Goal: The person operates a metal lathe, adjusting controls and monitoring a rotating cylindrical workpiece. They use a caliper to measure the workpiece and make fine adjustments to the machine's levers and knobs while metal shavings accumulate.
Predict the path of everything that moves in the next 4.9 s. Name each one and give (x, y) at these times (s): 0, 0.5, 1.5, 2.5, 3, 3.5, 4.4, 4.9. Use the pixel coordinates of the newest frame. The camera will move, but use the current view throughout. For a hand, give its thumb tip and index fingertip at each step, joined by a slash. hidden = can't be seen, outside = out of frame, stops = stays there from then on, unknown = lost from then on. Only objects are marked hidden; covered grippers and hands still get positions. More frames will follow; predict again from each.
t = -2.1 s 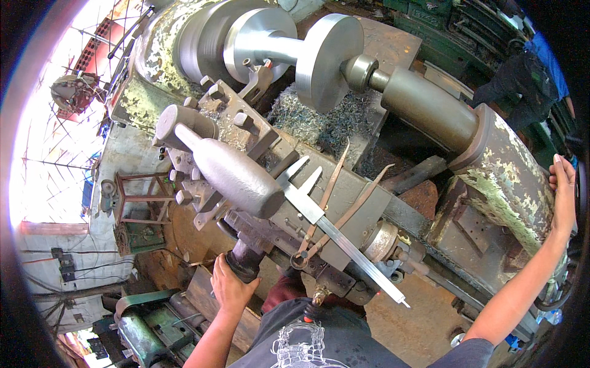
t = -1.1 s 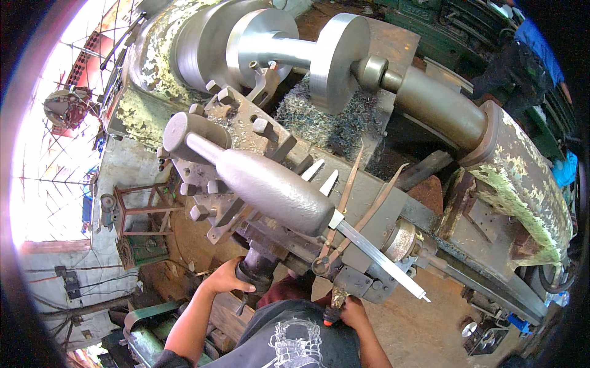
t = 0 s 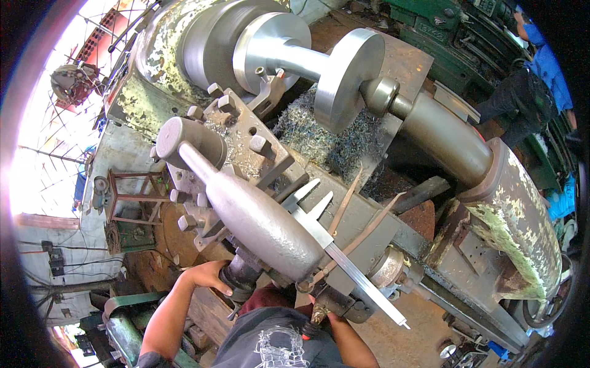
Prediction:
left hand: (233, 297)/(235, 269) (238, 298)/(234, 269) (248, 298)/(224, 264) (249, 297)/(219, 265) (250, 298)/(221, 268) (250, 295)/(219, 268) (248, 293)/(223, 269) (237, 302)/(228, 269)
right hand: (309, 297)/(312, 288) (309, 297)/(312, 289) (314, 301)/(316, 294) (310, 317)/(317, 311) (247, 315)/(246, 296) (239, 299)/(241, 287) (240, 297)/(238, 286) (229, 297)/(233, 287)

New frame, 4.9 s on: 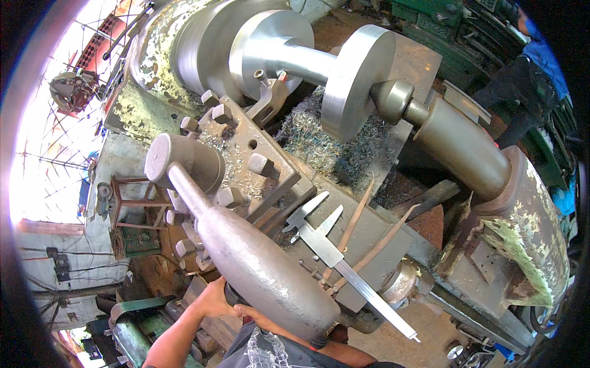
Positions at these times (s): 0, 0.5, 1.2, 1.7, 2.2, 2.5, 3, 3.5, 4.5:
black feed dial with crank handle: (234, 296) (233, 297) (237, 296) (239, 296) (240, 295) (243, 294) stops

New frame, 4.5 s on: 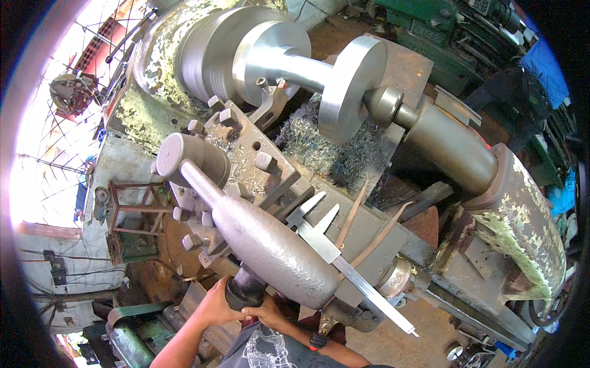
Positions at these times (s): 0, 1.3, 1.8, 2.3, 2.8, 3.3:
left hand: (243, 315)/(230, 279) (230, 239)/(226, 234) (235, 243)/(216, 232) (219, 269)/(220, 264) (229, 304)/(221, 285) (241, 299)/(228, 272)
right hand: (242, 311)/(242, 292) (240, 306)/(249, 295) (237, 304)/(250, 288) (242, 301)/(252, 286) (306, 329)/(312, 315) (375, 306)/(374, 302)

